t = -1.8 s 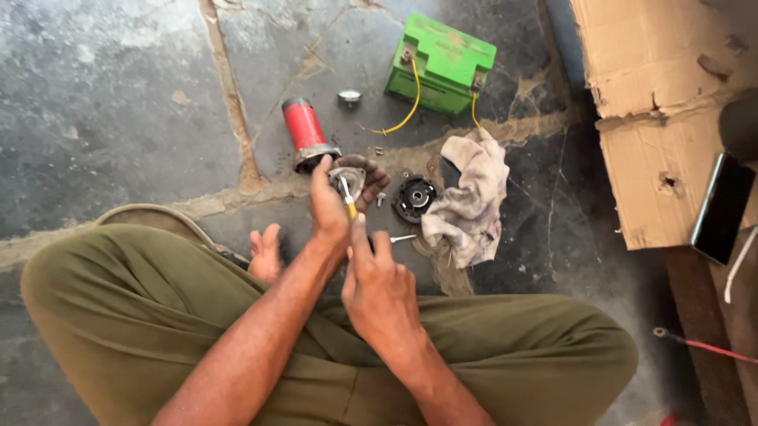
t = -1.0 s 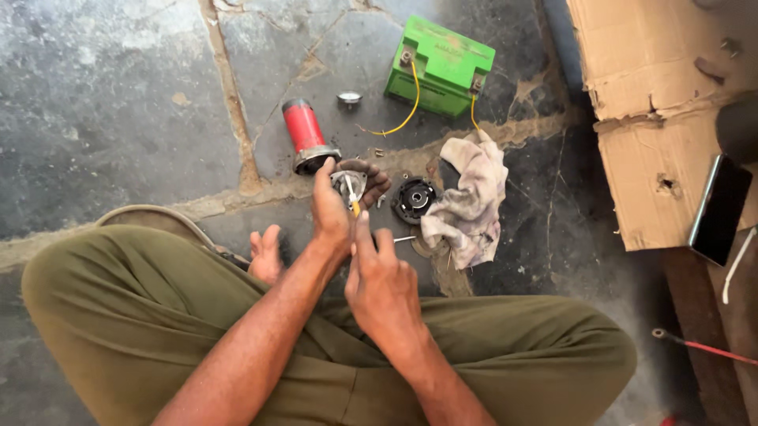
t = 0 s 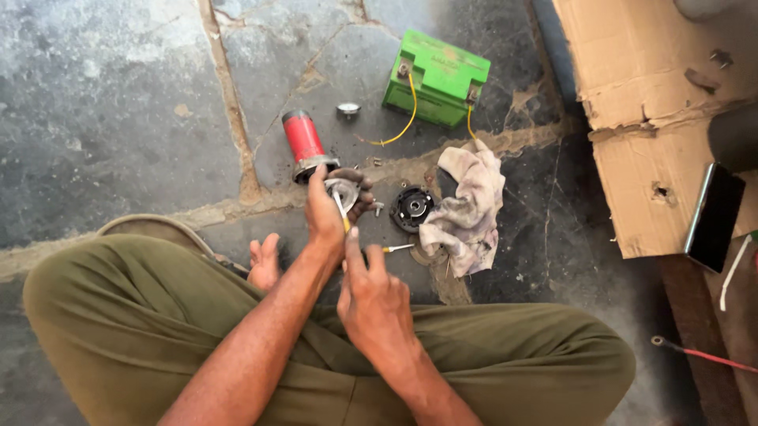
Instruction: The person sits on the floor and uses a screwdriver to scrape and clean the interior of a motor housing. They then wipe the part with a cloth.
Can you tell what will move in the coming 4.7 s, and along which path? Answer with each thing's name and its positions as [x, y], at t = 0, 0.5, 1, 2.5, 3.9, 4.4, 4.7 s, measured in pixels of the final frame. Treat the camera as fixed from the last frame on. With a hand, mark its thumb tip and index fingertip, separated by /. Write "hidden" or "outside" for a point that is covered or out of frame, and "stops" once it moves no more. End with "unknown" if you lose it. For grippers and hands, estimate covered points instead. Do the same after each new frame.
triangular metal motor housing cap: [341, 194] [337, 193] [336, 193] [329, 198] [322, 184] [324, 193] [324, 193]
green-handled screwdriver: [348, 228] [344, 230] [347, 227] [365, 238] [371, 241] [364, 251] [366, 249]
left hand: [319, 164]/[354, 173] [317, 164]/[351, 173] [317, 167]/[351, 176] [310, 175]/[339, 180] [303, 163]/[339, 156] [308, 167]/[336, 162] [308, 170]/[338, 157]
right hand: [347, 270]/[353, 227] [344, 269]/[351, 225] [347, 279]/[356, 228] [367, 292]/[375, 239] [371, 285]/[377, 240] [365, 294]/[371, 249] [366, 295]/[372, 248]

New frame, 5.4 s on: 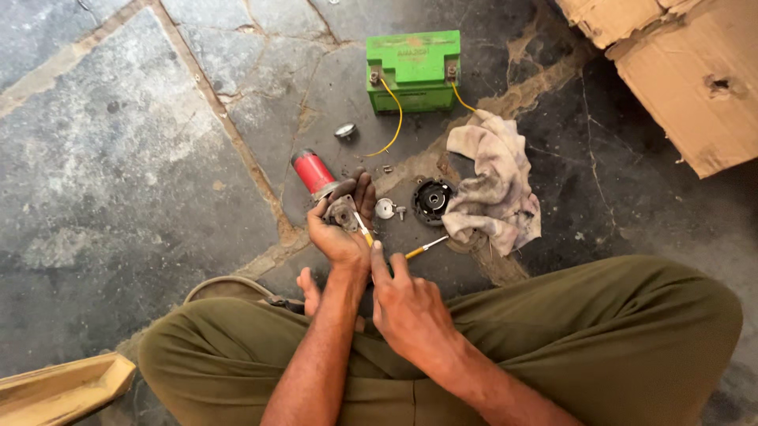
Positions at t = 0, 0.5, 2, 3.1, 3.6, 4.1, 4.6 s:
triangular metal motor housing cap: [341, 213] [342, 217] [358, 211] [363, 205] [363, 207] [365, 207] [381, 213]
green-handled screwdriver: [372, 244] [370, 253] [374, 257] [368, 251] [366, 254] [375, 247] [455, 216]
left hand: [322, 206]/[348, 188] [322, 206]/[346, 189] [341, 199]/[366, 187] [339, 189]/[371, 172] [342, 190]/[370, 174] [345, 190]/[379, 179] [393, 221]/[381, 185]
right hand: [379, 298]/[378, 253] [380, 303]/[377, 255] [382, 302]/[382, 262] [378, 297]/[376, 254] [374, 293]/[375, 256] [385, 278]/[381, 242] [441, 233]/[454, 201]

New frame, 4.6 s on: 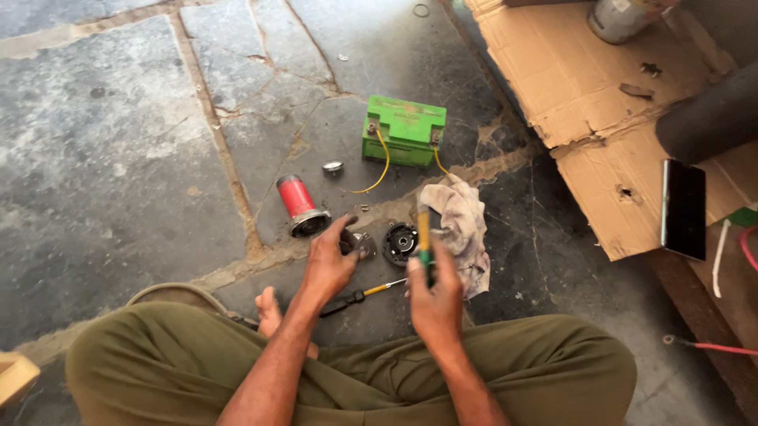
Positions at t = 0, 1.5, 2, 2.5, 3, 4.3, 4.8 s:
triangular metal motor housing cap: [352, 243] [335, 237] [343, 233] [341, 239] [346, 241] [373, 262] [371, 268]
green-handled screwdriver: [425, 251] [388, 271] [383, 273] [366, 269] [370, 272] [438, 244] [431, 238]
left hand: [361, 251]/[355, 217] [320, 223]/[342, 214] [326, 221]/[339, 196] [329, 213]/[346, 206] [326, 214]/[353, 209] [371, 230]/[396, 247] [357, 221]/[387, 254]
right hand: [413, 264]/[424, 239] [380, 281]/[385, 264] [377, 284]/[385, 249] [371, 309]/[371, 272] [375, 316]/[373, 270] [412, 250]/[414, 239] [399, 256]/[414, 241]

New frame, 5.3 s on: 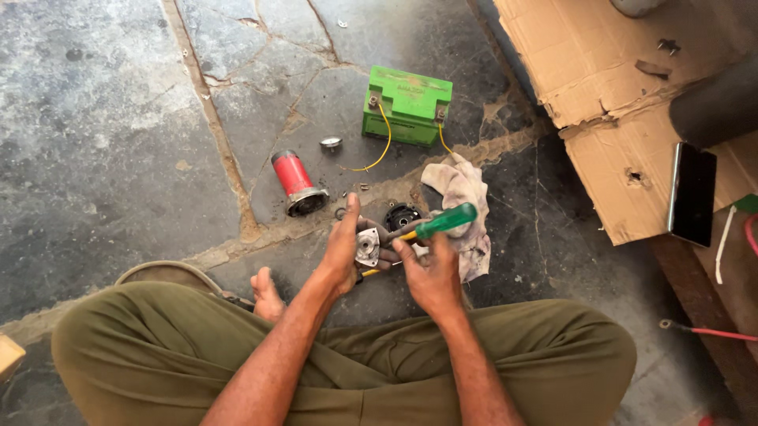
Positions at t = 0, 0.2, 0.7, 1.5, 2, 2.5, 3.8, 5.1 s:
triangular metal motor housing cap: [367, 246] [365, 238] [357, 228] [359, 228] [362, 235] [361, 235] [351, 231] [363, 232]
green-handled screwdriver: [426, 228] [442, 247] [391, 289] [390, 283] [428, 258] [421, 259] [381, 290] [405, 276]
left hand: [348, 195]/[382, 233] [344, 195]/[379, 224] [341, 196]/[364, 213] [345, 198]/[366, 215] [329, 192]/[372, 222] [325, 193]/[370, 222] [307, 196]/[355, 213] [341, 207]/[364, 212]
right hand: [398, 241]/[411, 226] [403, 242]/[419, 239] [373, 265]/[382, 258] [374, 260]/[382, 256] [392, 240]/[403, 248] [386, 242]/[397, 250] [365, 261]/[371, 250] [380, 244]/[386, 240]

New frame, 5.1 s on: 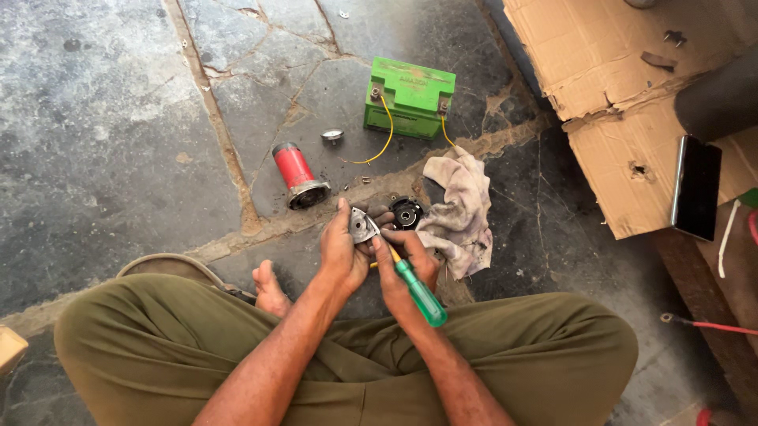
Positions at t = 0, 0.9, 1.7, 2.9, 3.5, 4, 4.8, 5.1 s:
green-handled screwdriver: [404, 270] [379, 289] [403, 273] [413, 269] [408, 270] [414, 267] stops
right hand: [378, 238]/[385, 234] [369, 256]/[373, 246] [381, 243]/[388, 241] [388, 238]/[392, 237] stops

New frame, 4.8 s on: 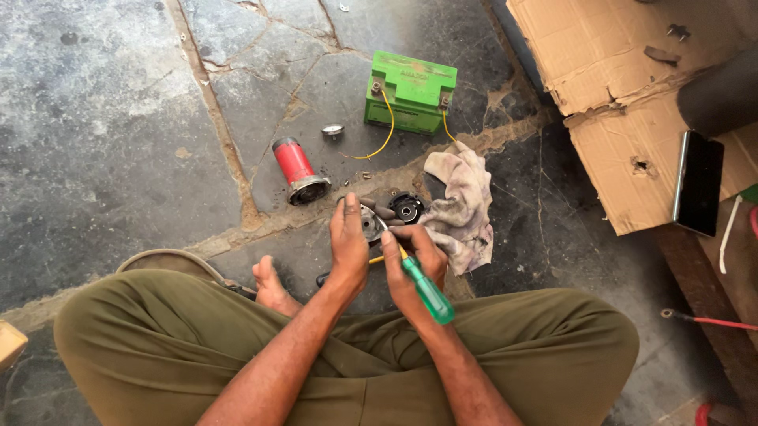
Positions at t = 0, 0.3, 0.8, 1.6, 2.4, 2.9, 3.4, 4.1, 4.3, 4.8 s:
green-handled screwdriver: [410, 265] [415, 263] [413, 263] [396, 271] [401, 269] [403, 267] [390, 277] [385, 279] [385, 280] [413, 266]
right hand: [387, 234]/[392, 233] [388, 234]/[390, 232] [387, 233]/[391, 231] [377, 242]/[384, 234] [380, 238]/[388, 234] [383, 235]/[391, 230] [375, 245]/[381, 237] [371, 249]/[378, 237] [370, 247]/[378, 237] [384, 239]/[389, 230]

